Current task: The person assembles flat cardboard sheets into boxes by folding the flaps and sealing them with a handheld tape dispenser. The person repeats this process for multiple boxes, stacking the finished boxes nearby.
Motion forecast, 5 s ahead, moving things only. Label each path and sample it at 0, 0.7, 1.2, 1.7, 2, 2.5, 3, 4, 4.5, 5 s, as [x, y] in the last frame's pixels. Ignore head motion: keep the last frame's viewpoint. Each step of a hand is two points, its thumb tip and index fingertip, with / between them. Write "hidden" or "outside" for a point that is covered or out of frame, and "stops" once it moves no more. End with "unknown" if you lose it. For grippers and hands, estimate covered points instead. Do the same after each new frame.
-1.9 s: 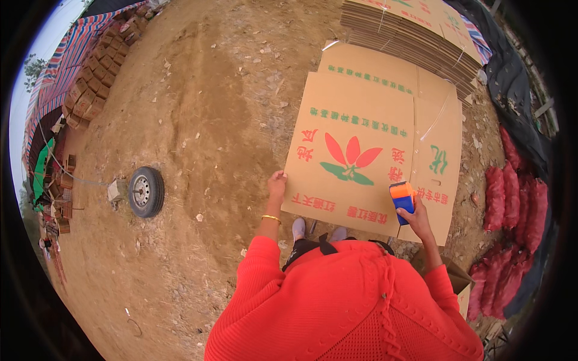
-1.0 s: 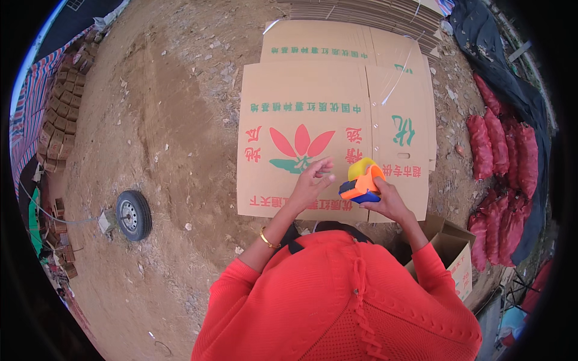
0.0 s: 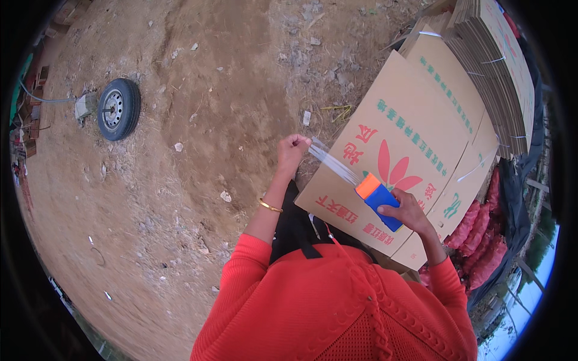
blue and orange tape dispenser: [377, 199] [370, 197] [365, 196] [361, 198] [355, 198] [412, 232] [445, 256] [435, 257] [426, 253] [425, 253]
printed cardboard box: [406, 167] [406, 167] [405, 164] [407, 165] [412, 162] [414, 175] [412, 178] [412, 184] [413, 179] [441, 193]
left hand: [310, 141]/[309, 143] [309, 148]/[308, 150] [332, 167]/[333, 163] [326, 160]/[323, 168] [333, 159]/[322, 165] [314, 145]/[306, 148] [302, 139]/[288, 142] [309, 138]/[294, 141] [309, 140]/[290, 139] [392, 192]/[394, 175]
right hand: [379, 210]/[388, 201] [369, 206]/[380, 198] [364, 204]/[375, 196] [359, 207]/[372, 199] [352, 207]/[367, 201] [412, 242]/[417, 236] [444, 263]/[447, 260] [436, 263]/[438, 259] [426, 254]/[423, 252] [426, 254]/[422, 250]

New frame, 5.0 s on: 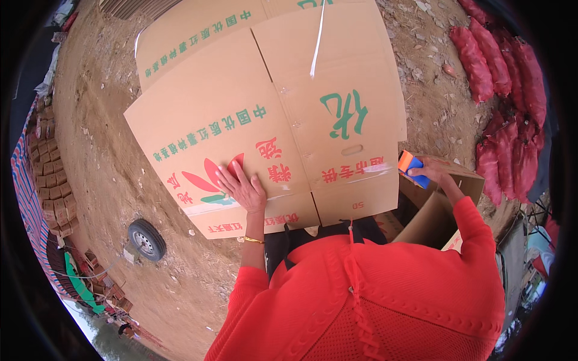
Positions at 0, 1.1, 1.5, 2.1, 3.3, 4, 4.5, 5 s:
blue and orange tape dispenser: [413, 169] [401, 173] [404, 147] hidden [293, 239] [293, 225] [317, 223] [318, 221]
printed cardboard box: [275, 126] [265, 119] [223, 113] hidden [174, 135] [180, 133] [209, 134] [215, 129]
left hand: [255, 174]/[235, 162] [261, 222]/[269, 209] [197, 192]/[194, 178] unknown
right hand: [410, 172]/[409, 167] [400, 168]/[392, 163] [436, 113]/[413, 111] unknown

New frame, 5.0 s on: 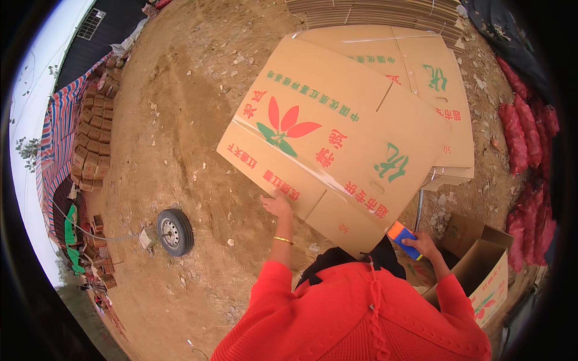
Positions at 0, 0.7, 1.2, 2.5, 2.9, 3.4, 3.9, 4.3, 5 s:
blue and orange tape dispenser: [404, 239] [402, 238] [402, 238] [406, 233] [406, 233] [406, 233] [404, 231] [434, 195] [473, 126]
left hand: [275, 185]/[262, 193] [254, 117]/[237, 115] [356, 205]/[350, 182] [287, 201]/[287, 203] [287, 202]/[288, 204] [292, 200]/[292, 204] [293, 197]/[296, 199] [306, 195]/[306, 195] [299, 195]/[302, 193]
right hand: [404, 242]/[411, 242] [405, 250]/[413, 250] [399, 249]/[407, 249] [396, 244]/[400, 242] [394, 244]/[397, 242] [388, 237]/[391, 237] [387, 224]/[384, 231] [376, 236]/[375, 229] [459, 131]/[468, 130]

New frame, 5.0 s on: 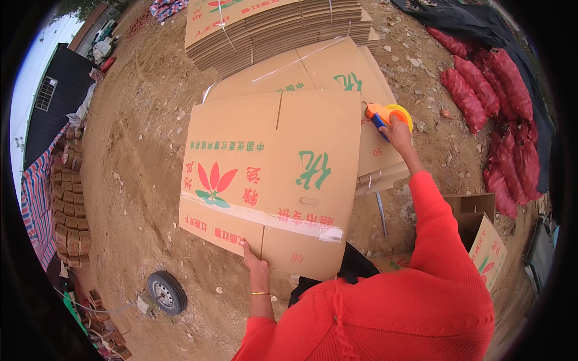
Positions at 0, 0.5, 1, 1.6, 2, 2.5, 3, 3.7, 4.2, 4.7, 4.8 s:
printed cardboard box: [269, 179] [275, 185] [277, 187] [292, 193] [295, 196] [295, 198] [286, 215] [243, 249] [175, 315] [200, 328] [203, 323]
left hand: [242, 240]/[247, 237] [249, 242]/[254, 239] [258, 226]/[235, 222] [223, 214]/[208, 217] [276, 233]/[256, 226] [280, 240]/[262, 227] [213, 148]/[205, 138] [163, 232]/[176, 242] [166, 305]/[168, 308] [194, 339]/[196, 342] [201, 350]/[202, 353]
right hand: [381, 126]/[391, 121] [332, 238]/[330, 227] [358, 229]/[354, 217] [384, 238]/[380, 222] [383, 226]/[380, 217] [379, 239]/[379, 226] [375, 273]/[376, 265] [355, 273]/[356, 263] [249, 269]/[242, 252] [200, 295]/[207, 285] [192, 266]/[199, 256]

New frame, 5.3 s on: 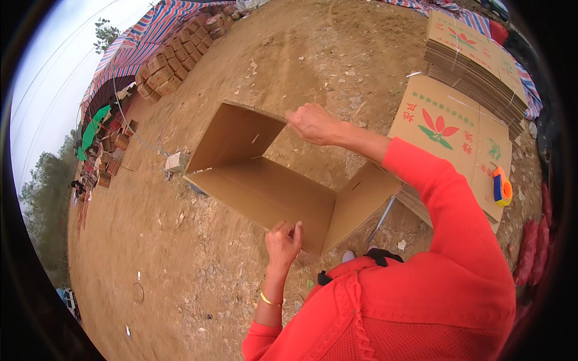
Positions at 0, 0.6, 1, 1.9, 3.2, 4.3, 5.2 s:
printed cardboard box: [291, 179] [309, 201] [309, 208] [316, 226] [315, 231] stops
left hand: [298, 225]/[293, 229] [227, 208]/[213, 201] [240, 221]/[233, 212] [278, 255]/[271, 252] [302, 252]/[288, 237] [293, 254]/[292, 240] [286, 246]/[269, 244]
right hand: [296, 124]/[304, 122] [325, 155]/[329, 153] [306, 162]/[312, 158] [303, 201]/[300, 200] [335, 221]/[336, 209] [342, 256]/[338, 244] [331, 223]/[330, 215]

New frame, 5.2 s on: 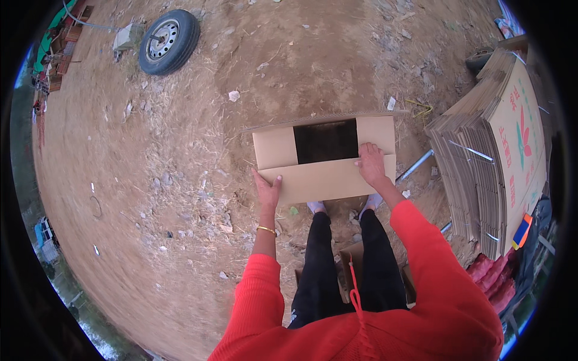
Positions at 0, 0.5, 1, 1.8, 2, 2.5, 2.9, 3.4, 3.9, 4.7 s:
left hand: [278, 177]/[252, 168] [284, 178]/[261, 168] [285, 179]/[261, 169] [291, 167]/[257, 166] [291, 165]/[258, 163] [289, 167]/[257, 163] [287, 170]/[252, 163] [281, 169]/[251, 165] [341, 159]/[310, 148] [317, 156]/[291, 145]
right hand: [356, 162]/[359, 151] [339, 129]/[343, 126] [334, 167]/[331, 146] [320, 167]/[327, 141] [316, 167]/[324, 142] [396, 144]/[409, 140] [387, 148]/[407, 138] [384, 148]/[397, 144] [376, 147]/[391, 144] [513, 236]/[516, 242]

